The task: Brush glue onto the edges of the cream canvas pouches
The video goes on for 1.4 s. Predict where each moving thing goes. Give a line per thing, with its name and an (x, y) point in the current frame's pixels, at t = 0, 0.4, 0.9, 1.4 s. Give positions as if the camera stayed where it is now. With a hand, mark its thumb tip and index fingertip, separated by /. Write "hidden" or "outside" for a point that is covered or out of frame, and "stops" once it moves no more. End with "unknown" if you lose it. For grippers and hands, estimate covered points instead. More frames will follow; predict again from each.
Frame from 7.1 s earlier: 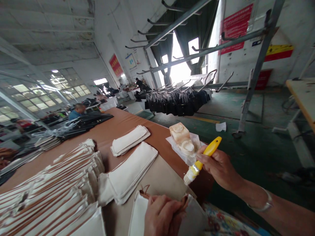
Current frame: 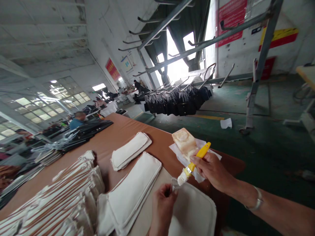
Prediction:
yellow-handled glue brush: (194, 163) (194, 160) (200, 159) (202, 167)
cream canvas pouch: (192, 211) (196, 212) (199, 217) (201, 231)
left hand: (178, 191)/(177, 191) (181, 194)/(180, 195) (184, 198)/(184, 200) (195, 224)/(197, 215)
right hand: (192, 158)/(196, 166) (188, 160)/(191, 167) (196, 156)/(197, 162) (196, 164)/(203, 170)

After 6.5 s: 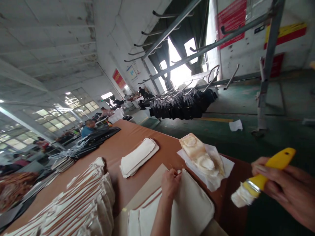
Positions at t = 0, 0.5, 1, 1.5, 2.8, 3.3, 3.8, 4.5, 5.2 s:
yellow-handled glue brush: (262, 178) (235, 167) (214, 173) (224, 168) (245, 152) (228, 159) (224, 163) (211, 171) (216, 193)
cream canvas pouch: (181, 206) (188, 211) (198, 228) outside hidden hidden hidden (199, 225) (204, 235)
left hand: (179, 175)/(178, 176) (186, 183)/(187, 189) (195, 203)/(198, 201) (201, 218)/(201, 217) unknown
right hand: (257, 164)/(254, 169) (234, 160)/(235, 165) (209, 168)/(212, 174) (217, 162)/(217, 169) (239, 147)/(239, 153) (223, 159)/(222, 163) (218, 163)/(218, 167) (207, 172)/(205, 174) unknown

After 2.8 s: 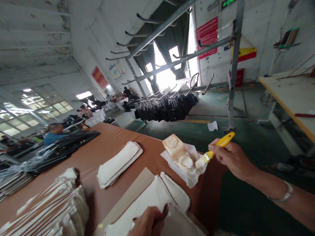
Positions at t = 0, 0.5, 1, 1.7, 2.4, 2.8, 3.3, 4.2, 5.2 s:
yellow-handled glue brush: (215, 150) (203, 157) (200, 162) (187, 171) (190, 191) (193, 206) (198, 174) (198, 200) (206, 185)
cream canvas pouch: hidden hidden hidden (178, 226) outside outside outside outside outside
right hand: (210, 146)/(211, 151) (199, 158)/(199, 161) (195, 162)/(195, 166) (183, 171)/(183, 174) unknown

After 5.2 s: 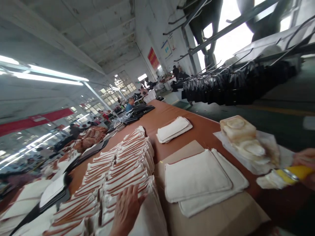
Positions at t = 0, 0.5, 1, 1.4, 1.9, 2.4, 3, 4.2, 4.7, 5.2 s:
yellow-handled glue brush: (295, 166) (301, 164) (281, 162) (283, 156) (260, 152) (259, 161) (268, 162) (300, 134) (276, 132) (288, 142)
cream canvas pouch: (196, 174) (196, 172) (201, 173) (205, 173) (222, 185) (229, 188) (234, 193) hidden hidden (209, 176)
left hand: (145, 191)/(143, 189) (201, 152)/(197, 151) unknown

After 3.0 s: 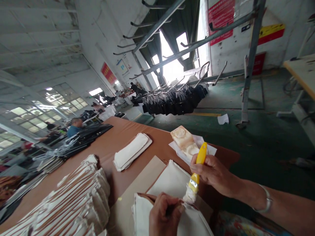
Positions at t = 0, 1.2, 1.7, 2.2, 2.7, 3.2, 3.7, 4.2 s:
yellow-handled glue brush: (196, 173) (210, 140) (201, 140) (208, 147) (201, 152) (184, 160) (191, 155) (192, 168)
cream canvas pouch: (180, 222) hidden hidden (164, 205) (171, 206) (187, 208) (193, 208) (201, 219)
right hand: (191, 165)/(196, 172) (208, 139)/(206, 142) (198, 144)/(197, 146) (205, 150)/(204, 151) (198, 147)/(200, 150) (179, 157)/(183, 161) (185, 155)/(189, 160) (186, 160)/(190, 162)

